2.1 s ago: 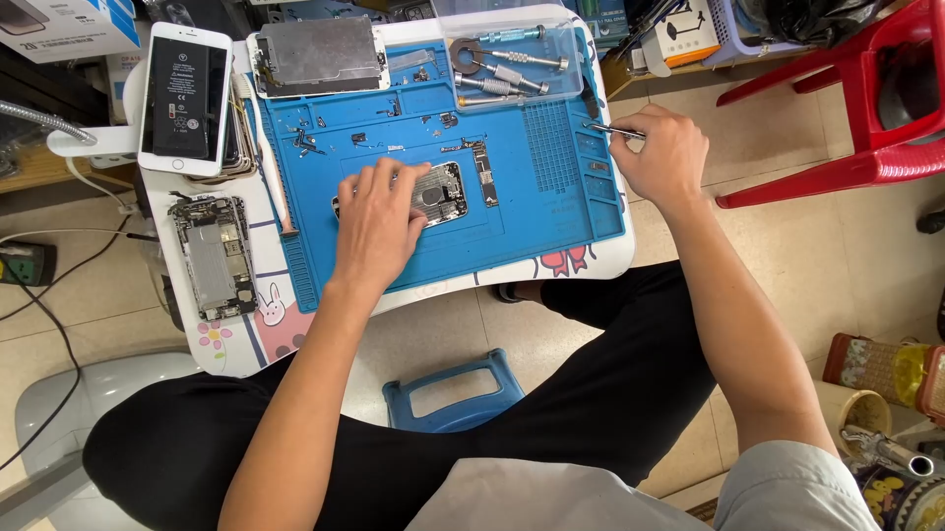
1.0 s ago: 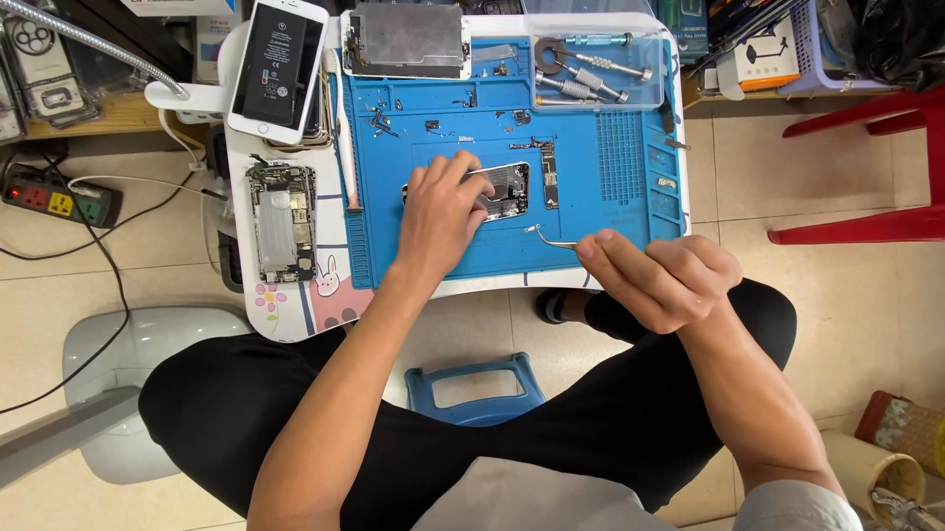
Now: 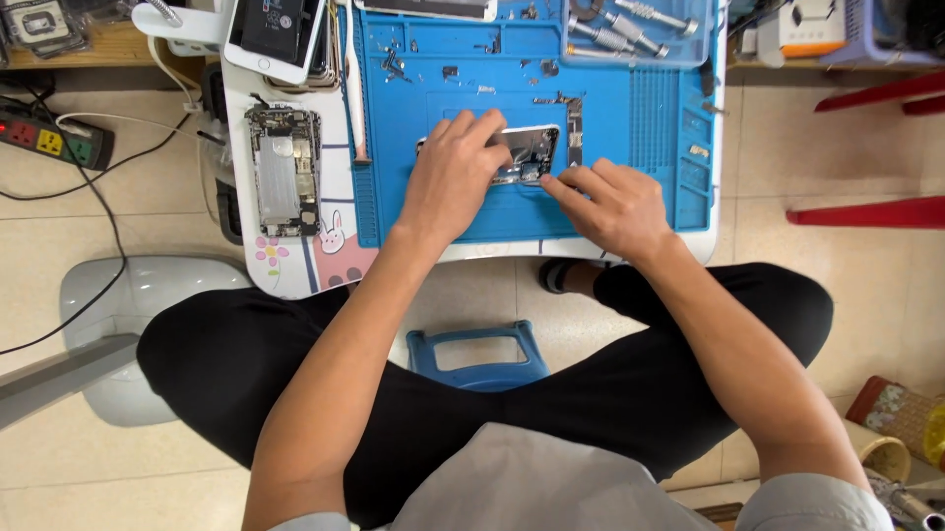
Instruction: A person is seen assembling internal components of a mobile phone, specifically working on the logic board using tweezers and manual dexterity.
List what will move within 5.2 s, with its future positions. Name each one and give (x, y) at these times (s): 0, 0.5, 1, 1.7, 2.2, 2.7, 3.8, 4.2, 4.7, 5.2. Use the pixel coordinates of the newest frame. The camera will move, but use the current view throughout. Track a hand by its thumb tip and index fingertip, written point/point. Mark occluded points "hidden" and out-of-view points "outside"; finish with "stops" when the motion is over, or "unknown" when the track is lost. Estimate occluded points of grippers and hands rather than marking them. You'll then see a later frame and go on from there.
curved metal tweezers: (552, 183) (546, 181) (557, 178) (595, 163) (565, 207) (548, 214) (704, 116) (726, 102) (729, 101) (705, 101)
left hand: (502, 159)/(498, 166) (503, 161)/(501, 171) (501, 167)/(505, 173) (503, 174)/(504, 177) (509, 175)/(499, 183) (507, 175)/(496, 182) (510, 171)/(500, 175) (513, 176)/(509, 178) (512, 176)/(507, 175) (505, 177)/(505, 173)
right hand: (566, 183)/(548, 182) (556, 184)/(544, 184) (559, 177)/(550, 176) (583, 164)/(582, 157) (548, 209)/(541, 184) (548, 208)/(525, 182) (690, 122)/(701, 87) (725, 93)/(723, 90) (708, 99)/(705, 98) (679, 98)/(678, 93)

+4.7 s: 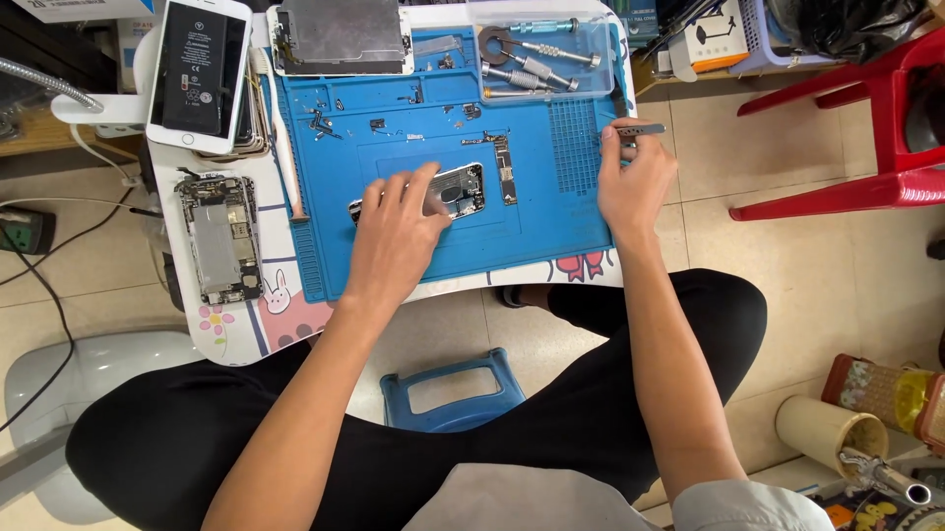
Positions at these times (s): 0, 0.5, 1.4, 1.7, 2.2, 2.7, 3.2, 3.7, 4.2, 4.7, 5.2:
curved metal tweezers: (632, 130) (611, 132) (591, 141) (590, 141) (599, 134) (530, 202) (503, 208) (496, 210) (495, 211) stops
right hand: (614, 129)/(611, 129) (588, 131)/(586, 127) (579, 140)/(573, 130) (580, 141)/(573, 133) (585, 136)/(578, 128) (506, 206)/(500, 205) (485, 214)/(480, 213) (482, 214)/(479, 216) (479, 214)/(476, 217) stops

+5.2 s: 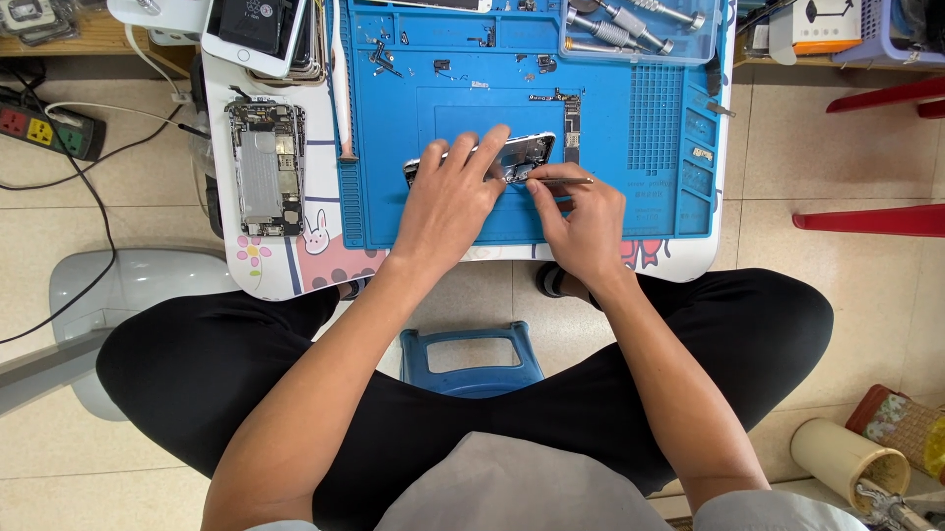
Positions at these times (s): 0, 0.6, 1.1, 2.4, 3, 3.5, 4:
curved metal tweezers: (552, 181) (551, 181) (555, 184) (561, 188) (546, 199) (535, 200) (534, 199)
right hand: (536, 178)/(531, 180) (537, 180)/(531, 182) (535, 186)/(530, 187) (545, 190)/(539, 192) (534, 196)/(527, 194) (530, 201)/(522, 196) (527, 200)/(517, 197)

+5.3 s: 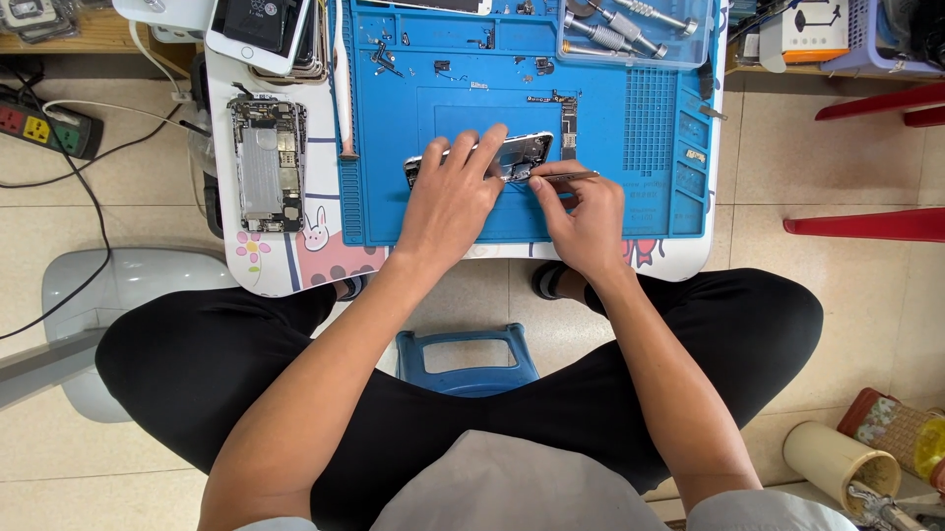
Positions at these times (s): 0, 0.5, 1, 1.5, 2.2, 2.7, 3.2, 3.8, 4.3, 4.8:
curved metal tweezers: (555, 177) (554, 177) (553, 175) (548, 180) (539, 189) (552, 179) stops

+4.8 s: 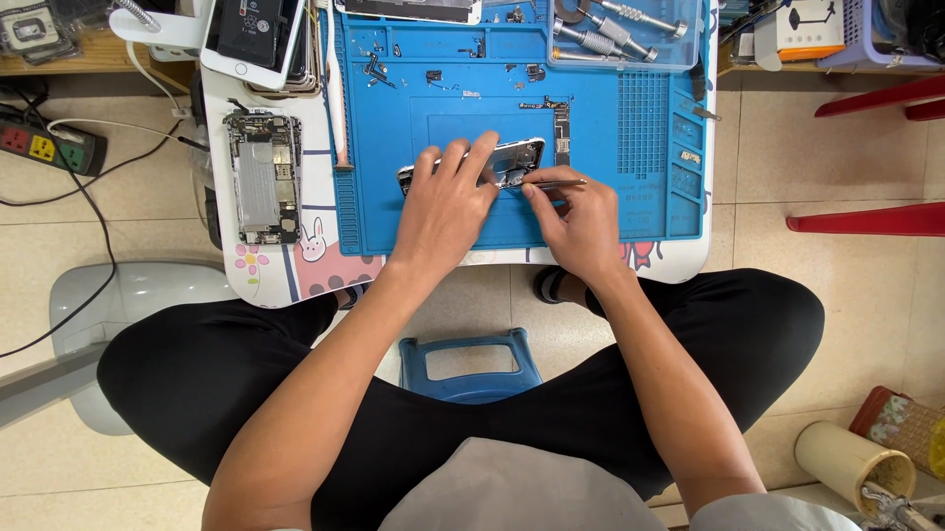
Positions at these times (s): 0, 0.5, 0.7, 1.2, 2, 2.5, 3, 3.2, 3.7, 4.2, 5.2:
open white phone housing: (472, 170) (472, 170) (472, 167) (459, 155) (458, 160) stops
curved metal tweezers: (545, 183) (547, 182) (540, 192) (532, 194) (523, 197) (534, 186) (539, 170) stops
left hand: (489, 184)/(483, 189) (486, 186)/(484, 188) (488, 186)/(481, 188) (481, 172)/(467, 179) (477, 165)/(463, 182) (475, 162)/(464, 182) (478, 161)/(463, 180) (477, 161)/(465, 180) (480, 167)/(468, 179) (478, 170)/(470, 181) (479, 176)/(474, 182)

